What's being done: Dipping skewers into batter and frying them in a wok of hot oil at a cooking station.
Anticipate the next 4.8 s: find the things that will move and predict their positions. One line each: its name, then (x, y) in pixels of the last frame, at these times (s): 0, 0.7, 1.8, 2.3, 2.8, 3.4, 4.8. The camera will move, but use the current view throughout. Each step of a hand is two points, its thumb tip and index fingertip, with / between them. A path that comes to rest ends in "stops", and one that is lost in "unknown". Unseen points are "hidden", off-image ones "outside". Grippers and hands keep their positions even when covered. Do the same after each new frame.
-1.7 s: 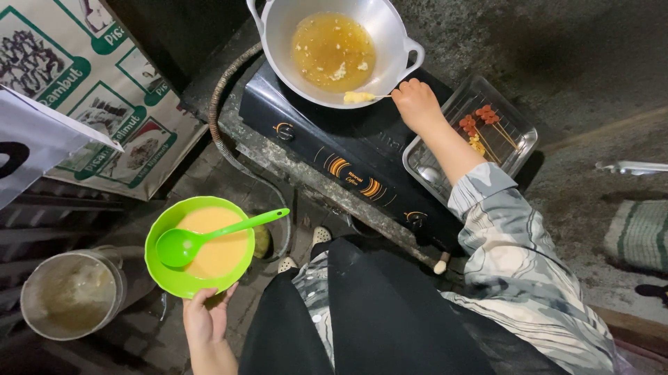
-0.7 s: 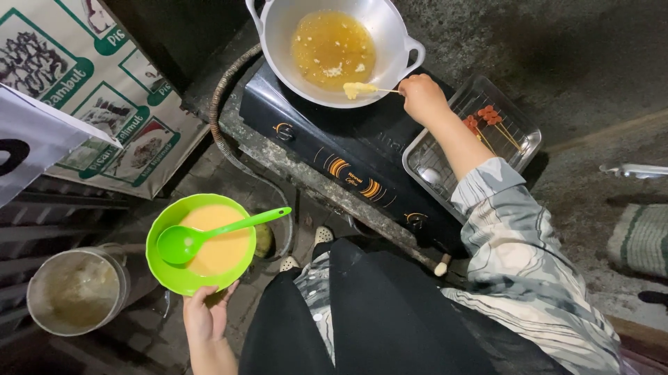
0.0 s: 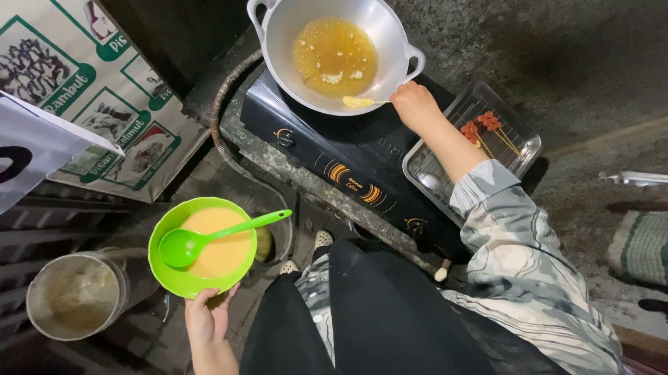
green plastic batter bowl: (202, 248) (199, 243) (202, 240) (199, 239) (199, 234) (220, 226) (222, 241)
green plastic ladle: (205, 240) (203, 234) (203, 232) (200, 231) (203, 226) (224, 220) (225, 231)
egg-coated skewer: (361, 102) (378, 83) (332, 98) (340, 59) (404, 93) (480, 159) (349, 97)
left hand: (216, 287)/(195, 265) (214, 285)/(193, 258) (218, 277)/(195, 255) (214, 276)/(190, 255) (211, 276)/(192, 248) (224, 270)/(212, 237) (233, 280)/(214, 256)
right hand: (406, 103)/(403, 106) (415, 102)/(413, 105) (376, 76)/(369, 78) (378, 72)/(375, 75) (436, 117)/(431, 118) (483, 199)/(479, 199) (405, 81)/(396, 83)

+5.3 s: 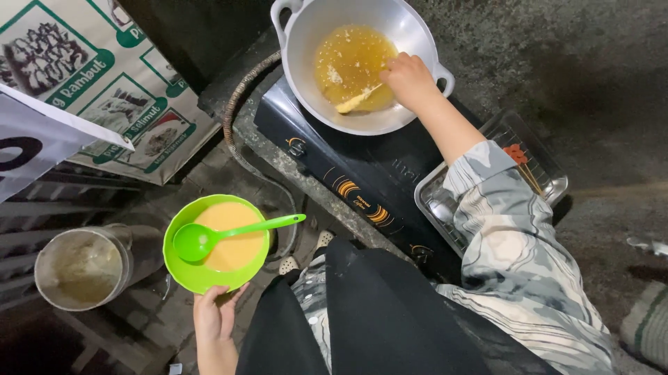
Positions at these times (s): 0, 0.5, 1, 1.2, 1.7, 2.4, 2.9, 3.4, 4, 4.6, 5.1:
green plastic batter bowl: (216, 244) (219, 246) (214, 255) (212, 257) (209, 256) (208, 256) (205, 258) (199, 259) (204, 256) stops
green plastic ladle: (219, 235) (222, 237) (216, 247) (213, 248) (212, 247) (209, 247) (206, 249) (202, 250) (208, 249) stops
egg-coated skewer: (354, 102) (360, 84) (338, 77) (328, 73) (317, 68) (325, 94) (328, 103) (373, 110) (383, 124) (378, 124) (407, 120)
left hand: (225, 283)/(207, 261) (228, 287)/(207, 261) (224, 295)/(202, 273) (224, 296)/(199, 275) (222, 295)/(198, 273) (217, 289)/(201, 271) (215, 293)/(197, 273) (208, 299)/(189, 274) (212, 298)/(192, 272) stops
right hand: (399, 79)/(396, 84) (401, 87)/(403, 91) (380, 78)/(381, 83) (376, 84)/(369, 81) (365, 70)/(355, 73) (364, 96)/(362, 100) (361, 111)/(358, 119) (413, 130)/(406, 135) (421, 132)/(413, 141) (416, 130)/(409, 139) (451, 138)/(442, 146)

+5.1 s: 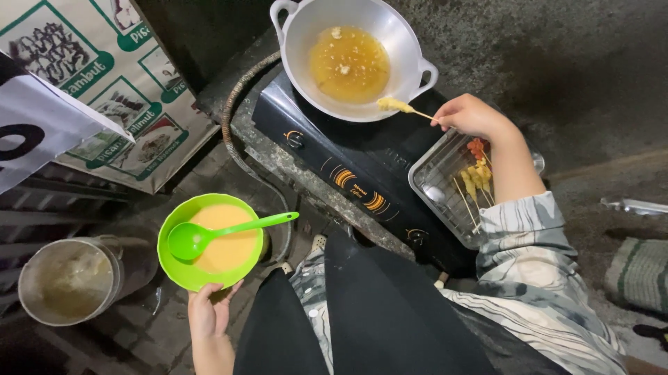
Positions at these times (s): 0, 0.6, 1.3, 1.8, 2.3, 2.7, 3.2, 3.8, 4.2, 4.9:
green plastic batter bowl: (210, 242) (213, 245) (214, 247) (214, 248) (214, 248) (212, 249) (225, 235) (239, 232) (237, 232) (244, 228)
green plastic ladle: (213, 234) (216, 237) (217, 239) (218, 239) (218, 239) (215, 240) (231, 227) (244, 225) (242, 226) (250, 222)
egg-coated skewer: (398, 106) (400, 114) (394, 111) (389, 101) (385, 103) (388, 100) (472, 151) (480, 179) stops
left hand: (219, 281)/(200, 258) (222, 283)/(205, 262) (224, 286)/(204, 265) (225, 286)/(206, 264) (224, 288)/(202, 264) (222, 291)/(202, 267) (229, 279)/(216, 248) (237, 276)/(227, 243) (236, 277)/(225, 242) (241, 273)/(232, 238)
right hand: (439, 120)/(431, 128) (440, 125)/(431, 132) (431, 105)/(423, 119) (427, 112)/(422, 122) (419, 124)/(416, 126) (422, 126)/(418, 126) (491, 184)/(490, 182) (488, 222)/(485, 221) (478, 220)/(476, 221) (475, 225)/(475, 224)

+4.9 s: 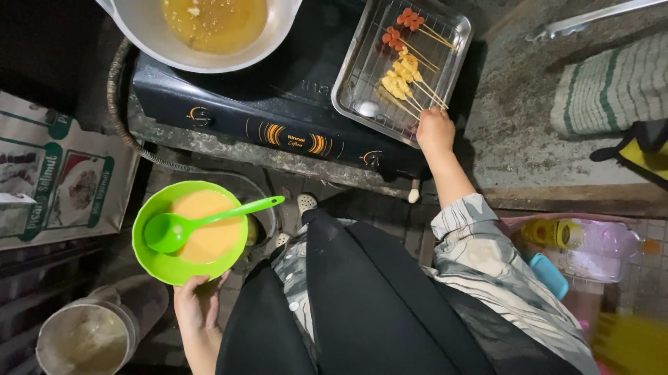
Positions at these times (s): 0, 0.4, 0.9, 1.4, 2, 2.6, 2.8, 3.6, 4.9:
green plastic batter bowl: (190, 233) (194, 229) (213, 211) (232, 156) (212, 109) (219, 86) (218, 89) (208, 80) (180, 45)
green plastic ladle: (193, 224) (197, 220) (215, 202) (232, 148) (259, 86) (229, 55) (227, 45) (240, 62) outside
left hand: (208, 276)/(184, 248) (210, 272)/(185, 244) (225, 256)/(209, 227) (243, 205)/(225, 173) (222, 170)/(202, 129) (227, 150)/(203, 114) (228, 151)/(203, 118) (225, 134)/(197, 116) (200, 99)/(166, 78)
right hand: (426, 122)/(426, 121) (415, 120)/(415, 118) (421, 123)/(421, 120) (318, 160)/(314, 116) (306, 69)/(303, 59) (311, 17)/(311, 9) (307, 53)/(300, 37) outside outside

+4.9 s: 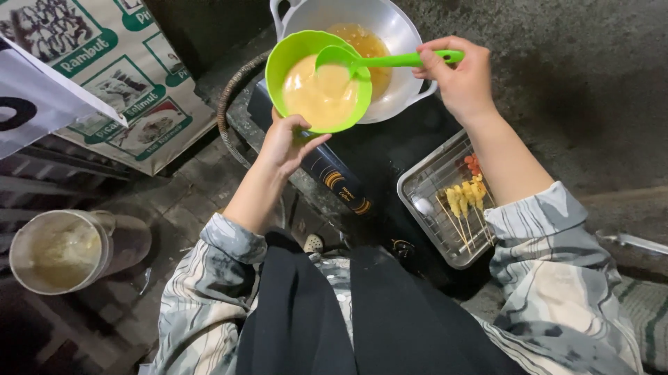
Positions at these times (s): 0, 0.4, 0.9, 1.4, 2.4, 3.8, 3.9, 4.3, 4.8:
green plastic batter bowl: (318, 82) (310, 75) (311, 62) (303, 55) (186, 149) (244, 212) (258, 217) (275, 229) (251, 237)
green plastic ladle: (361, 63) (343, 85) (348, 53) (372, 16) outside (303, 191) (292, 218) (276, 233) (254, 242)
left hand: (308, 125)/(290, 96) (302, 115)/(285, 91) (304, 101)/(282, 81) (298, 93)/(275, 72) (181, 199)/(169, 164) (229, 256)/(231, 224) (243, 260)/(245, 229) (259, 274)/(262, 238) (246, 289)/(249, 260)
right hand: (419, 50)/(417, 49) (408, 50)/(406, 52) (425, 11)/(419, 16) outside (416, 24)/(415, 16) (378, 214)/(377, 209) (355, 232)/(354, 226) (420, 243)/(423, 235) (514, 184)/(511, 180)

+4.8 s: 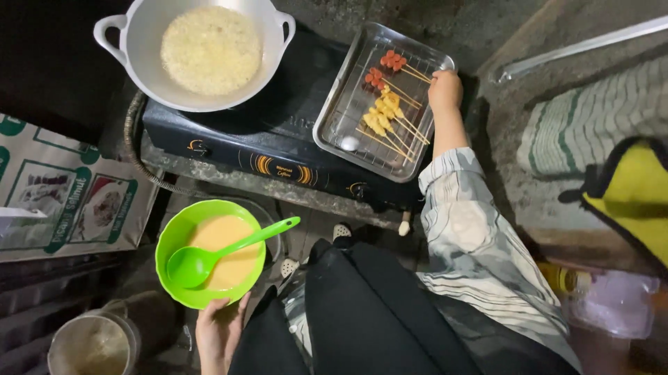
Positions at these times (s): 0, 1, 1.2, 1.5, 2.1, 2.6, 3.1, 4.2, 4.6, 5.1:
green plastic batter bowl: (211, 254) (192, 276) (183, 279) (163, 284) (148, 283) (150, 279) (163, 287) (153, 250) (153, 242) (149, 240)
green plastic ladle: (216, 256) (198, 279) (188, 282) (165, 286) (150, 286) (152, 283) (165, 291) (157, 252) (158, 244) (153, 242)
red sausage skewer: (397, 59) (403, 54) (402, 49) (350, 65) (266, 55) (367, 115) (384, 140) (348, 86) (341, 62) (301, 59)
left hand: (229, 299)/(221, 274) (216, 317)/(204, 299) (206, 321)/(191, 298) (178, 328)/(169, 303) (162, 327)/(153, 301) (166, 322)/(157, 295) (177, 334)/(165, 302) (172, 294)/(154, 268) (172, 283)/(156, 262) (170, 280)/(151, 259)
right hand: (436, 76)/(432, 74) (437, 88)/(429, 85) (424, 88)/(422, 88) (396, 98)/(397, 96) (335, 86)/(333, 88) (391, 148)/(390, 146) (400, 169)/(398, 167) (383, 131)/(383, 132) (380, 119)/(386, 113) (359, 102)/(358, 100)

